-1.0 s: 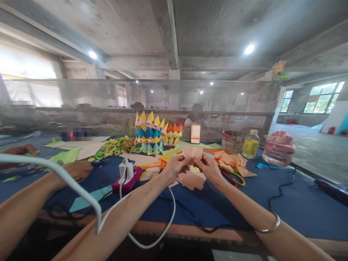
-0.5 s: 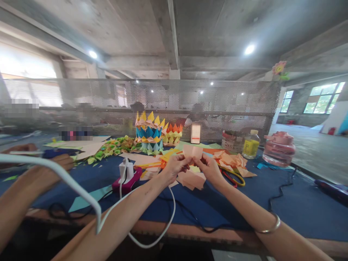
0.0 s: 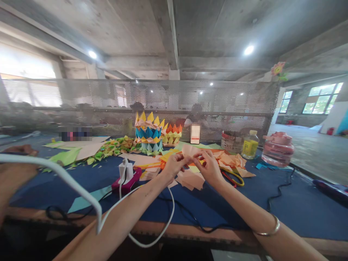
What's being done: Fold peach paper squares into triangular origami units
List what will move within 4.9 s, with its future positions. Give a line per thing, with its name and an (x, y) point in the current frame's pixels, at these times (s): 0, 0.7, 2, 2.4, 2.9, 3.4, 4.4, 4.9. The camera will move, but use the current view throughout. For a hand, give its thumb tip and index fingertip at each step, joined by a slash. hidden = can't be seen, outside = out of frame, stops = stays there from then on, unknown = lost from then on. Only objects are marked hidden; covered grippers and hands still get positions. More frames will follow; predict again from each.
left hand: (192, 157)/(191, 160) (194, 158)/(193, 161) (196, 160)/(191, 167) (197, 165)/(192, 170) (196, 168)/(191, 169) (193, 157)/(189, 164) (197, 163)/(193, 170) (195, 164)/(190, 169)
right hand: (195, 158)/(194, 158) (195, 158)/(197, 162) (193, 158)/(195, 165) (194, 158)/(196, 165) (193, 158)/(193, 161) (192, 159)/(191, 159) (193, 159)/(194, 161) (193, 160)/(195, 155)

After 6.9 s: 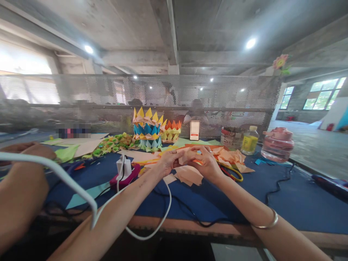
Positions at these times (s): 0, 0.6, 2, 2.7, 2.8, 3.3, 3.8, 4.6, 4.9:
left hand: (186, 151)/(185, 155) (191, 156)/(187, 160) (193, 159)/(184, 158) (192, 157)/(188, 161) (193, 157)/(187, 161) (185, 152)/(184, 152) (188, 154)/(184, 156) (192, 156)/(188, 159) (193, 158)/(189, 159)
right hand: (189, 162)/(188, 161) (192, 158)/(193, 161) (188, 161)/(193, 150) (189, 158)/(195, 147) (189, 158)/(195, 147) (199, 160)/(195, 145) (191, 158)/(188, 157) (192, 156)/(195, 157) (193, 155)/(196, 158)

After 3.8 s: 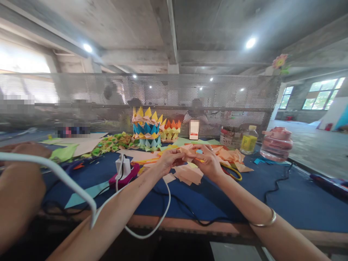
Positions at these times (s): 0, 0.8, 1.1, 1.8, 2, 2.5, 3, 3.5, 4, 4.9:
left hand: (187, 153)/(184, 155) (191, 155)/(188, 158) (193, 158)/(188, 158) (195, 161)/(192, 161) (194, 160)/(191, 160) (192, 157)/(188, 157) (192, 156)/(190, 157) (191, 156)/(189, 155) (191, 155)/(190, 155) (186, 149)/(182, 143)
right hand: (191, 158)/(187, 156) (191, 155)/(195, 157) (193, 154)/(196, 157) (192, 155)/(198, 149) (192, 154)/(198, 148) (193, 152)/(195, 151) (193, 154)/(196, 156) (193, 153)/(198, 149) (193, 152)/(192, 157) (192, 153)/(194, 158)

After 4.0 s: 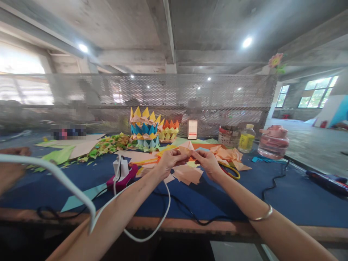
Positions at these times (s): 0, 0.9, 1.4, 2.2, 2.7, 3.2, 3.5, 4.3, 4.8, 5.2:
left hand: (189, 155)/(188, 155) (184, 149)/(180, 142) (187, 155)/(185, 155) (186, 149)/(181, 150) (189, 153)/(183, 156) (190, 155)/(184, 157) (189, 154)/(185, 156) (189, 154)/(184, 153) (187, 154)/(183, 151) (186, 153)/(181, 149)
right hand: (192, 152)/(190, 156) (191, 152)/(193, 158) (192, 152)/(193, 147) (189, 157)/(187, 157) (188, 157)/(187, 159) (187, 159)/(188, 162) (187, 158)/(187, 160) (187, 156)/(193, 147) (190, 154)/(195, 147) (191, 153)/(195, 145)

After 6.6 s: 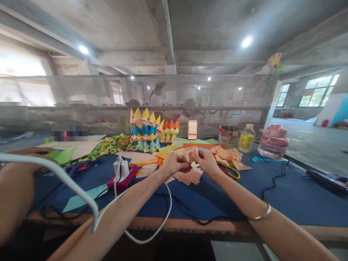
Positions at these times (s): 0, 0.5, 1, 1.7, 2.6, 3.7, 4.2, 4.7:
peach origami paper: (191, 155) (190, 155) (190, 155) (187, 157) (185, 158) stops
left hand: (194, 165)/(189, 166) (188, 152)/(184, 155) (192, 156)/(189, 159) (191, 156)/(189, 158) (190, 154)/(188, 159) (185, 152)/(186, 154) stops
right hand: (190, 152)/(191, 158) (189, 154)/(191, 160) (190, 153)/(191, 158) (192, 151)/(188, 155) (187, 158)/(186, 152) (188, 158)/(182, 155) (187, 159)/(181, 157) (186, 160)/(181, 158)

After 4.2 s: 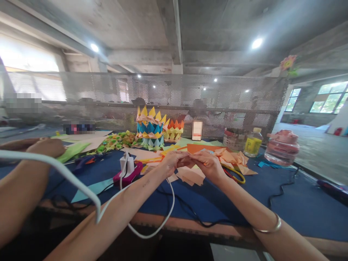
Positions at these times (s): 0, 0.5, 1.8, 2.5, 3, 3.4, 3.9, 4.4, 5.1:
peach origami paper: (188, 159) (188, 159) (189, 163) (187, 162) (190, 156) (192, 153) (192, 150) (190, 153) (194, 152)
right hand: (193, 160)/(186, 157) (191, 160)/(185, 159) (191, 159)/(192, 164) (192, 159)/(193, 163) (197, 155)/(197, 159) (199, 152)/(199, 156) (198, 154)/(196, 153) (192, 158)/(192, 159) (194, 157)/(194, 157)

